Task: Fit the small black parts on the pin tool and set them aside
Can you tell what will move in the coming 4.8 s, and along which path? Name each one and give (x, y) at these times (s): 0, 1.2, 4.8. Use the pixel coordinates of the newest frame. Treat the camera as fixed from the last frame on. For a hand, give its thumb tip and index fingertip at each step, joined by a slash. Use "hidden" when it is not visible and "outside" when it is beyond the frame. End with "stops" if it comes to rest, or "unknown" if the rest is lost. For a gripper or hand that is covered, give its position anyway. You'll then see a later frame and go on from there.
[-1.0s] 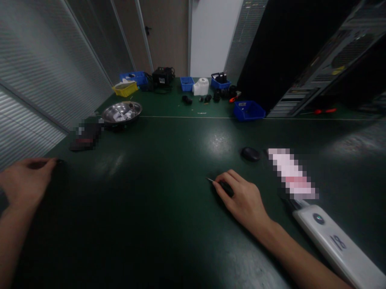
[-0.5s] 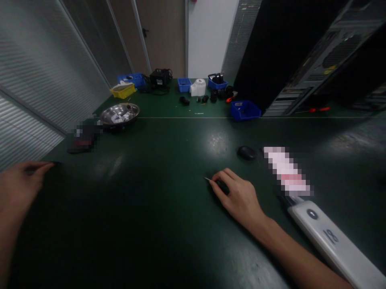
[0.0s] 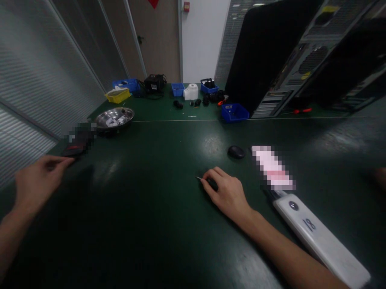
black-handled pin tool: (212, 183) (206, 193) (211, 185)
right hand: (205, 180)/(205, 181) (197, 192)/(197, 191) (203, 182)/(204, 183)

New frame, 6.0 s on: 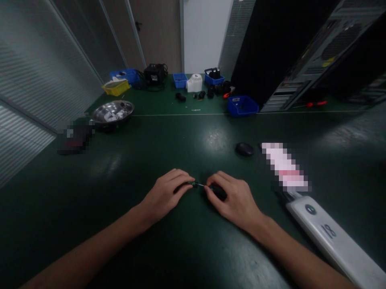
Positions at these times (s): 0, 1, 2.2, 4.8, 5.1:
black-handled pin tool: (217, 191) (217, 191) (223, 184) (219, 186) (220, 184)
small black part: (193, 184) (196, 185) (204, 179) (65, 159) (185, 178)
left hand: (190, 188)/(196, 182) (190, 190)/(202, 180) (202, 188)/(208, 180) (63, 162)/(59, 162) (181, 184)/(183, 180)
right hand: (208, 188)/(208, 188) (207, 188)/(206, 188) (215, 179)/(216, 181) (211, 182)/(212, 183) (212, 181)/(212, 182)

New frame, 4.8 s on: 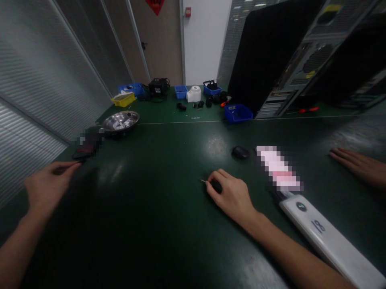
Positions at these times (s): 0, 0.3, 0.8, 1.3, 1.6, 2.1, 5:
black-handled pin tool: (216, 185) (217, 183) (215, 187) (214, 188) (213, 189) (212, 192) (220, 182)
small black part: (80, 162) (184, 177) (193, 182) (193, 182) (194, 184) (197, 188) hidden
left hand: (78, 165)/(74, 165) (181, 182)/(183, 180) (192, 187)/(196, 180) (190, 185)/(196, 180) (190, 187)/(197, 183) (192, 191)/(200, 187) unknown
right hand: (208, 182)/(210, 183) (209, 180)/(209, 181) (206, 184)/(208, 185) (206, 185)/(207, 186) (205, 185)/(206, 188) (202, 190)/(202, 190) (212, 178)/(214, 180)

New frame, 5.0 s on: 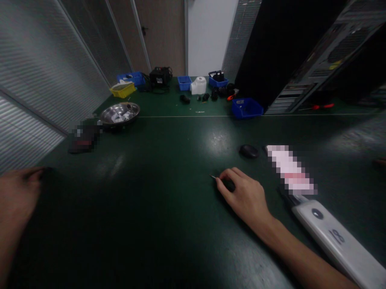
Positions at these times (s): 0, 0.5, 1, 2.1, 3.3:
black-handled pin tool: (228, 184) (228, 184) (226, 184) (222, 192) (223, 191)
small black part: hidden hidden (87, 159) (199, 184) (204, 187)
right hand: (219, 179)/(221, 182) (219, 179)/(221, 182) (219, 179)/(221, 182) (212, 188)/(212, 190) (213, 187)/(212, 187)

